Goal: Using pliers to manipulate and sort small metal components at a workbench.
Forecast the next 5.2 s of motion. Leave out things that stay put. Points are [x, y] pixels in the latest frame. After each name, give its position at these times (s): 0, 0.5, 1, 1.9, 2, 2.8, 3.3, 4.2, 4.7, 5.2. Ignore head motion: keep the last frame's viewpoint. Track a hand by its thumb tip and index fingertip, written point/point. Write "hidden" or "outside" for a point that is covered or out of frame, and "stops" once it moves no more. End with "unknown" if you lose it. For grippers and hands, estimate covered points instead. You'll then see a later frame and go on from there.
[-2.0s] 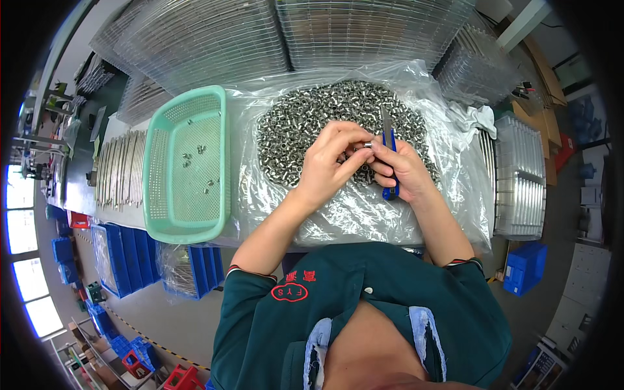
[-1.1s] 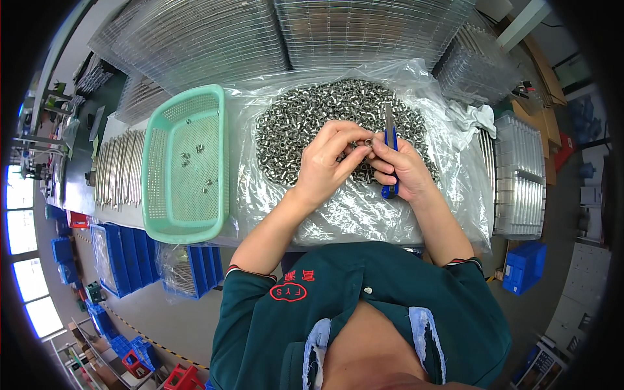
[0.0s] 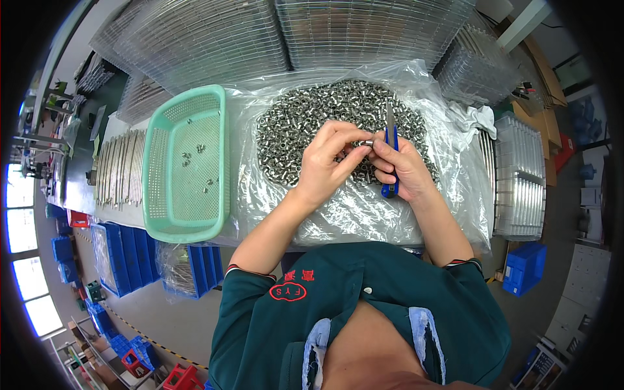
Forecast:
left hand: [366, 149]/[367, 134] [367, 150]/[365, 136] [367, 153]/[363, 139] [367, 150]/[366, 135] [366, 150]/[366, 135] [365, 148]/[365, 134] [367, 149]/[367, 134] [210, 142]/[193, 132] [343, 128]/[338, 121] [364, 143]/[367, 133]

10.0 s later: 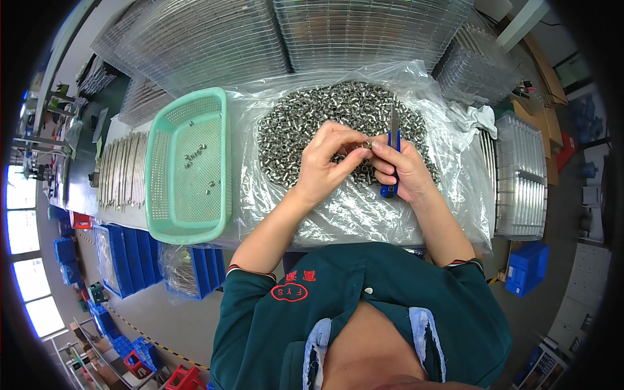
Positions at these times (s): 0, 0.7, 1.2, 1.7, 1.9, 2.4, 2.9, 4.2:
small metal elbow fitting: hidden hidden [346, 129] [368, 145] stops
left hand: [364, 150]/[361, 136] [320, 138]/[318, 126] [343, 135]/[341, 126] [360, 152]/[360, 142] [362, 151]/[361, 141] stops
right hand: [377, 143]/[366, 143] [384, 132]/[370, 131] [379, 135]/[368, 133] [375, 141]/[368, 144] [375, 144]/[366, 145] [376, 143]/[359, 145] [376, 143]/[372, 145] [377, 141]/[369, 145]

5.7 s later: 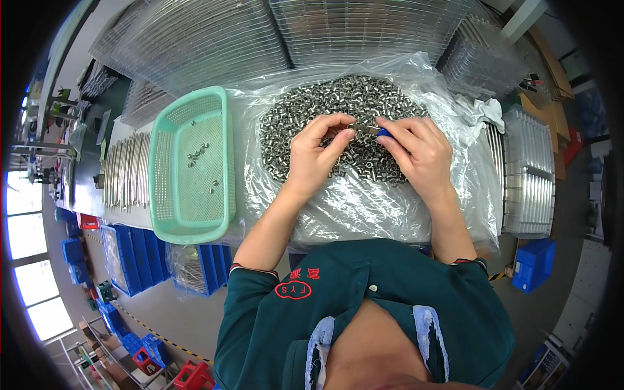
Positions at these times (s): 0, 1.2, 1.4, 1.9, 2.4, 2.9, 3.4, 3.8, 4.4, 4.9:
blue utility knife: [384, 133] [394, 132] [394, 131] [393, 132] [397, 145] [402, 139] [396, 143] [397, 143] [397, 144] [409, 133]
small metal elbow fitting: [352, 127] [348, 124] [348, 125] [348, 124] [367, 143] [372, 142] [371, 145] [371, 146] [371, 145] [219, 131]
left hand: [350, 133]/[349, 121] [341, 121]/[356, 121] [342, 122]/[358, 123] [339, 119]/[358, 126] [360, 137]/[373, 147] [372, 152]/[366, 134] [371, 152]/[365, 136] [372, 153]/[369, 136] [370, 153]/[366, 138] [229, 137]/[215, 128]
right hand: [384, 138]/[384, 120] [388, 135]/[388, 116] [388, 134]/[387, 117] [386, 136]/[385, 118] [374, 149]/[370, 137] [381, 141]/[374, 136] [379, 141]/[374, 144] [379, 140]/[375, 145] [378, 142]/[367, 144] [399, 118]/[380, 115]

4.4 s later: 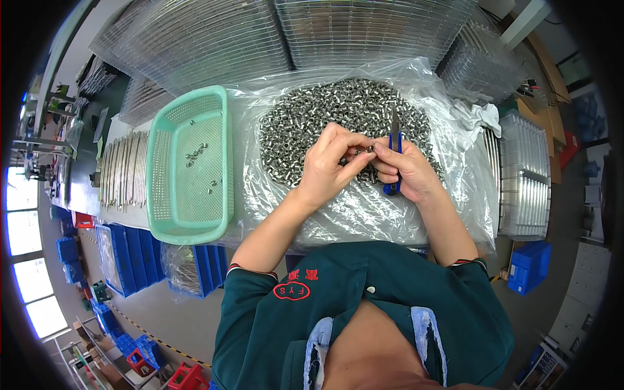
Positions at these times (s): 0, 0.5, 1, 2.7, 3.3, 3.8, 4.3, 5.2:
blue utility knife: [396, 147] [408, 137] [405, 137] [393, 147] stops
small metal elbow fitting: [371, 148] [220, 132] hidden hidden hidden hidden hidden hidden
left hand: [369, 156]/[366, 141] [229, 138]/[216, 129] [297, 135]/[290, 121] [369, 152]/[365, 138] [371, 154]/[365, 136] [371, 154]/[367, 140] [372, 155]/[365, 142] [371, 155]/[374, 139]
right hand: [377, 145]/[366, 147] [398, 122]/[379, 119] [399, 118]/[376, 119] [376, 143]/[370, 145] [379, 142]/[366, 147] [378, 141]/[375, 147] stops

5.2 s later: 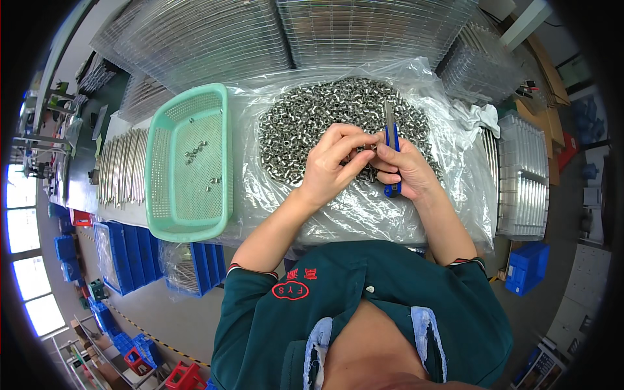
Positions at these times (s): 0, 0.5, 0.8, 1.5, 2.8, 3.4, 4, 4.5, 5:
left hand: [370, 154]/[374, 137] [368, 150]/[371, 136] [368, 150]/[370, 136] [367, 150]/[370, 136] [369, 152]/[367, 138] [262, 135]/[251, 124] [319, 135]/[317, 127] [359, 143]/[359, 131] [364, 149]/[367, 135]
right hand: [379, 143]/[376, 146] [380, 139]/[376, 145] [377, 142]/[371, 145] [377, 143]/[375, 144] [378, 141]/[374, 146] [385, 133]/[367, 138] [386, 128]/[370, 133] [376, 138]/[368, 141] [377, 142]/[372, 144]

